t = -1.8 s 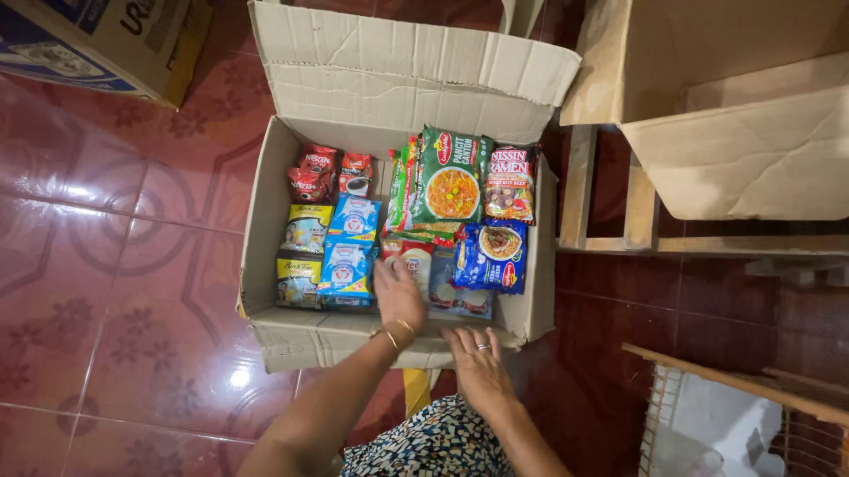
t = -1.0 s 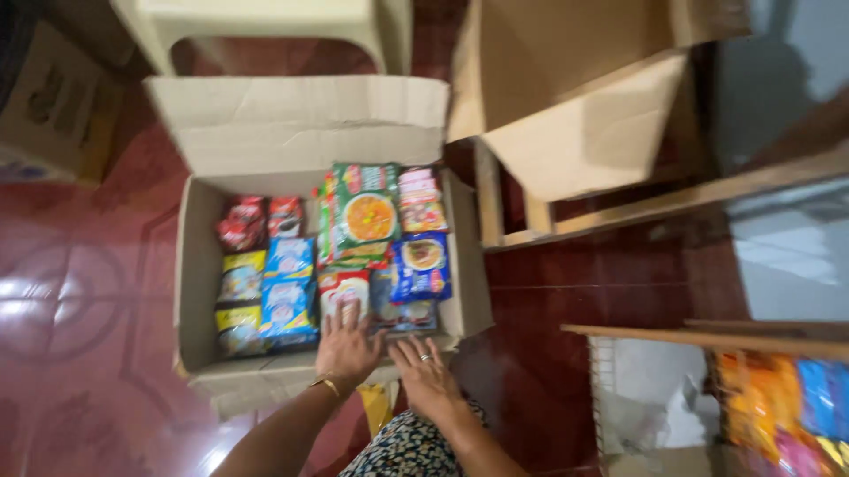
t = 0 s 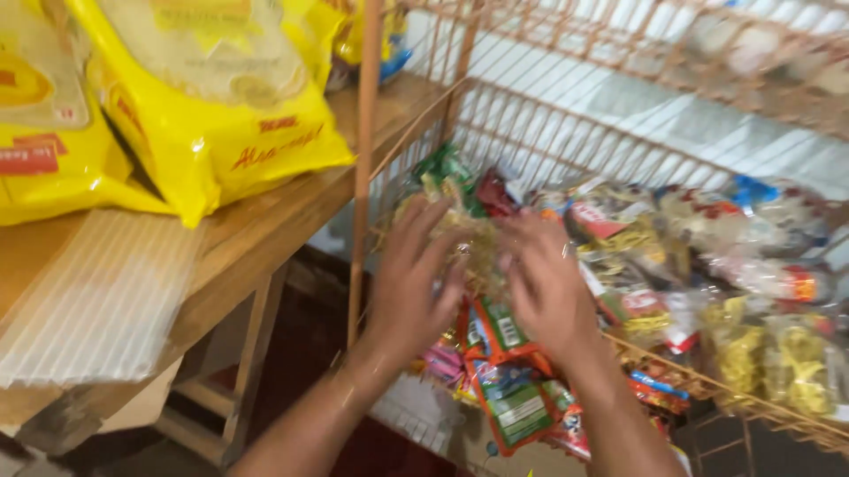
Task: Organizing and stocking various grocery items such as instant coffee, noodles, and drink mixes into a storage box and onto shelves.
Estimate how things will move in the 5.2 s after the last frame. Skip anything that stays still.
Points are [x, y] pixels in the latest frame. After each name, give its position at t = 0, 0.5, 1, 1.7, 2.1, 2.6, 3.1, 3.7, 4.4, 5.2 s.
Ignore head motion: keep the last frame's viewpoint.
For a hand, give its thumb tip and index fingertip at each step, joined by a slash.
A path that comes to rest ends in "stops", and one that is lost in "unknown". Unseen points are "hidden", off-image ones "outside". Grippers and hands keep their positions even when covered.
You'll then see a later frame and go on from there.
light blue Nescafe coffee sachet: hidden hidden [529, 141] [533, 170] [528, 180] [527, 179] [542, 153] [542, 137] [516, 158] [502, 170]
left hand: [458, 261]/[464, 231] [493, 187]/[493, 183] [507, 195]/[503, 179] [515, 195]/[504, 159] [522, 208]/[504, 171] [512, 210]/[498, 164] [522, 182]/[513, 131] [534, 177]/[515, 127] [501, 196]/[492, 163] [485, 183]/[486, 190]
right hand: [509, 259]/[501, 236] [512, 198]/[508, 178] [547, 156]/[547, 146] [546, 191]/[546, 202] [540, 206]/[553, 205] [537, 207]/[549, 205] [549, 197]/[556, 191] [558, 186]/[565, 168] [520, 194]/[514, 198] [508, 195]/[498, 198]

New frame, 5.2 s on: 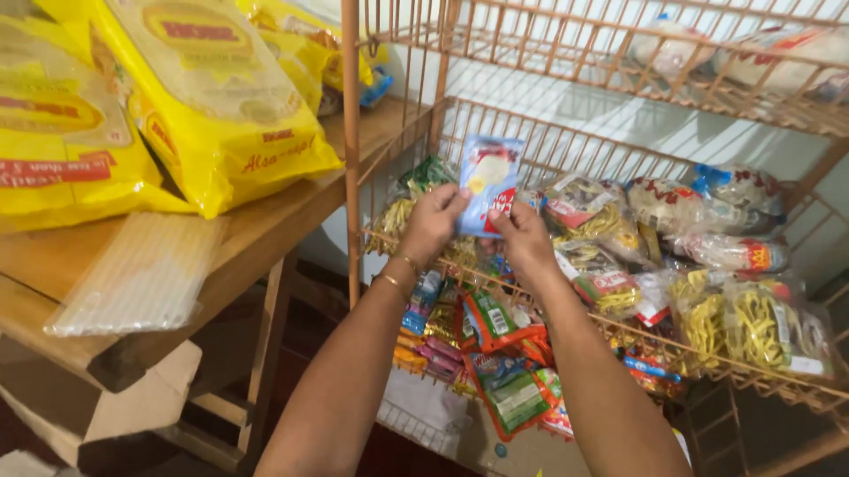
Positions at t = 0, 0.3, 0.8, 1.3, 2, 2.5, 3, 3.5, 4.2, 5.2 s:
light blue Nescafe coffee sachet: [487, 186] [459, 206] [491, 302] [475, 254] [479, 256] [441, 277] [234, 425] outside outside outside
left hand: [472, 198]/[474, 204] [433, 182]/[399, 158] [490, 304]/[478, 286] [467, 245]/[467, 234] [478, 248]/[479, 240] [442, 277]/[436, 260] [229, 443]/[219, 415] outside outside outside
right hand: [493, 208]/[485, 211] [482, 220]/[487, 210] [485, 260]/[485, 243] [491, 237]/[486, 233] [503, 245]/[502, 237] [473, 269]/[485, 269] [279, 390]/[277, 380] outside outside outside

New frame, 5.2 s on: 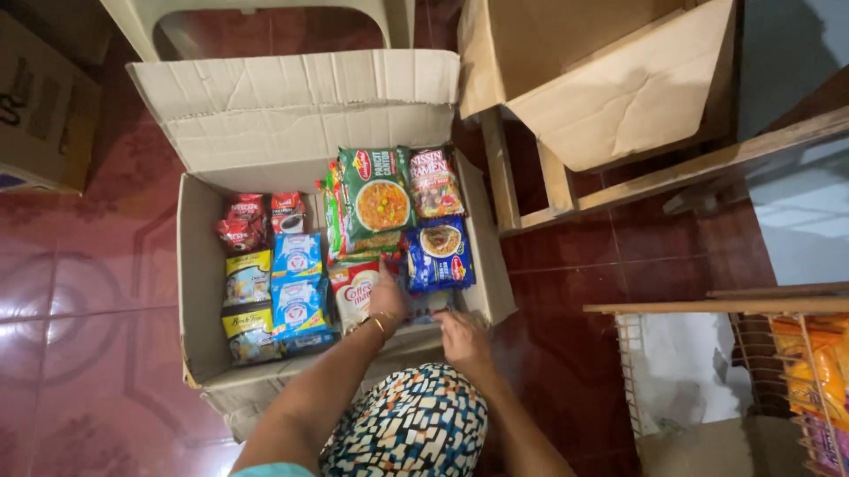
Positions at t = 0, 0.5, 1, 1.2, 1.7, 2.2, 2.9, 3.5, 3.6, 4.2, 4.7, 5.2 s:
light blue Nescafe coffee sachet: [419, 302] [424, 314] [415, 329] [426, 344] stops
left hand: [397, 293]/[384, 273] [399, 322]/[395, 315] [394, 338]/[391, 302] [407, 326]/[401, 294] [805, 418]/outside unknown
right hand: [444, 329]/[437, 320] [444, 338]/[436, 330] [441, 344]/[436, 334] [435, 341]/[433, 331] outside unknown

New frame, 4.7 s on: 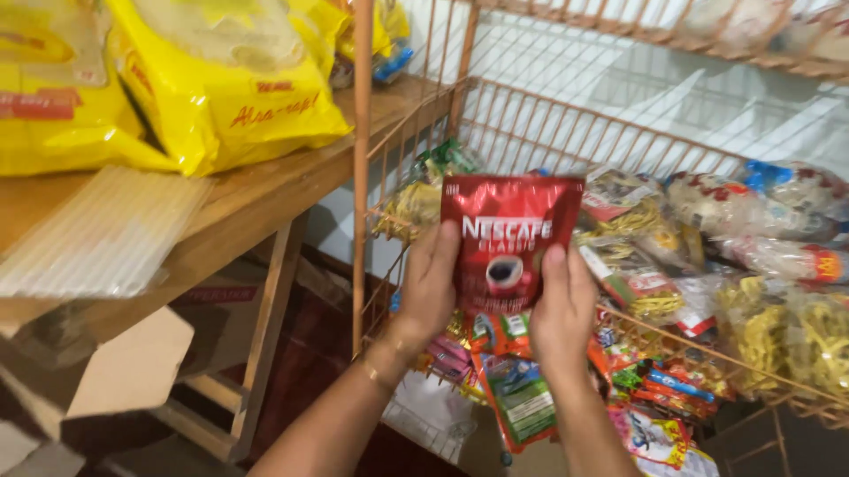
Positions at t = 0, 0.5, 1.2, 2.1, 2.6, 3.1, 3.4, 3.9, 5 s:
red Nescafe Classic pouch: [508, 245] [414, 360] [362, 426] outside outside outside outside outside hidden
left hand: [447, 226]/[476, 232] [354, 349]/[386, 337] [358, 439]/[355, 422] outside outside outside outside outside [455, 253]/[465, 232]
right hand: [558, 245]/[532, 244] [458, 358]/[445, 374] [401, 411]/[387, 408] outside outside outside outside outside [482, 221]/[474, 218]

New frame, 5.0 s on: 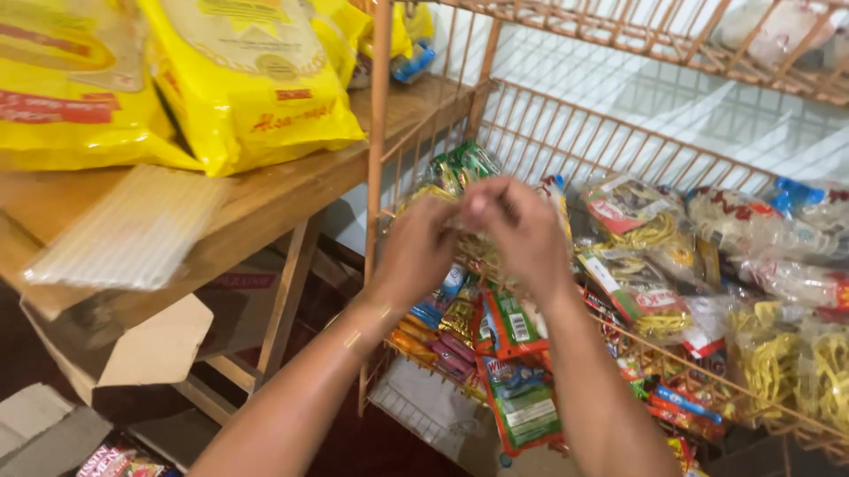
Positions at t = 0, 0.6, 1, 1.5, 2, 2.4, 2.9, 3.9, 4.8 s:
strip of green Milo sachets: [463, 168] [478, 161] [483, 174] [499, 153] [467, 189] [507, 206] [501, 203] [396, 293] outside
left hand: [450, 228]/[460, 210] [477, 199]/[460, 161] [458, 201]/[463, 170] [461, 180]/[460, 161] [467, 189]/[466, 180] [502, 217]/[511, 141] [482, 223]/[460, 169] [393, 284]/[377, 231] outside
right hand: [476, 200]/[469, 197] [474, 187]/[478, 158] [508, 165]/[513, 167] [538, 134]/[539, 135] [512, 208]/[510, 185] [556, 178]/[550, 155] [559, 191]/[537, 168] [481, 245]/[465, 211] outside/[317, 425]

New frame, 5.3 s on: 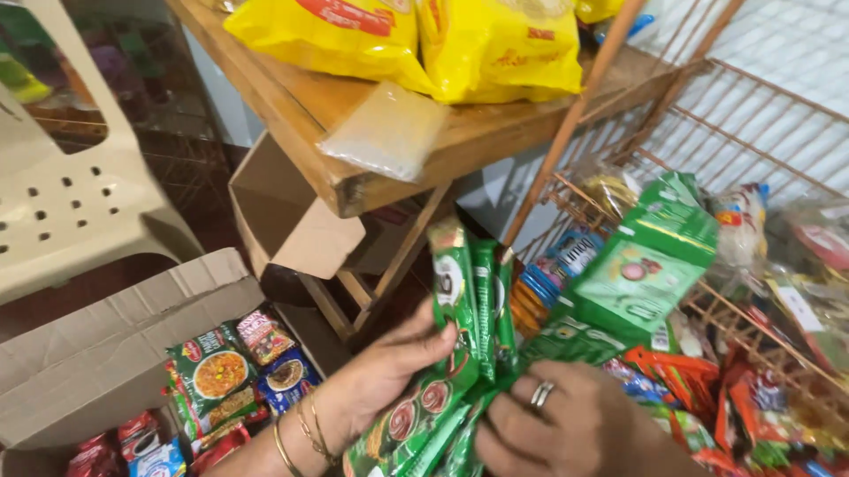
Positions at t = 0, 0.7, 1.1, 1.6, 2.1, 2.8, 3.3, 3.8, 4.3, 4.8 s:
strip of green Milo sachets: [464, 364] [455, 358] [422, 346] [438, 389] [404, 373] [396, 344] [425, 376] [407, 379] [408, 388] [422, 387]
left hand: [454, 331]/[475, 291] [409, 374]/[425, 337] [356, 390]/[366, 359] [403, 415]/[421, 379] [379, 373]/[391, 353] [382, 322]/[393, 300] [421, 359]/[418, 316] [387, 358]/[413, 347] [401, 369]/[401, 336] [423, 380]/[402, 335]
right hand: [505, 427]/[486, 419] [615, 283]/[598, 224] [582, 238]/[601, 213] [491, 290]/[476, 280] [455, 379]/[440, 349] [459, 428]/[445, 400] [471, 379]/[467, 375] [447, 409]/[453, 414] [460, 367]/[443, 362] [462, 360]/[440, 341]

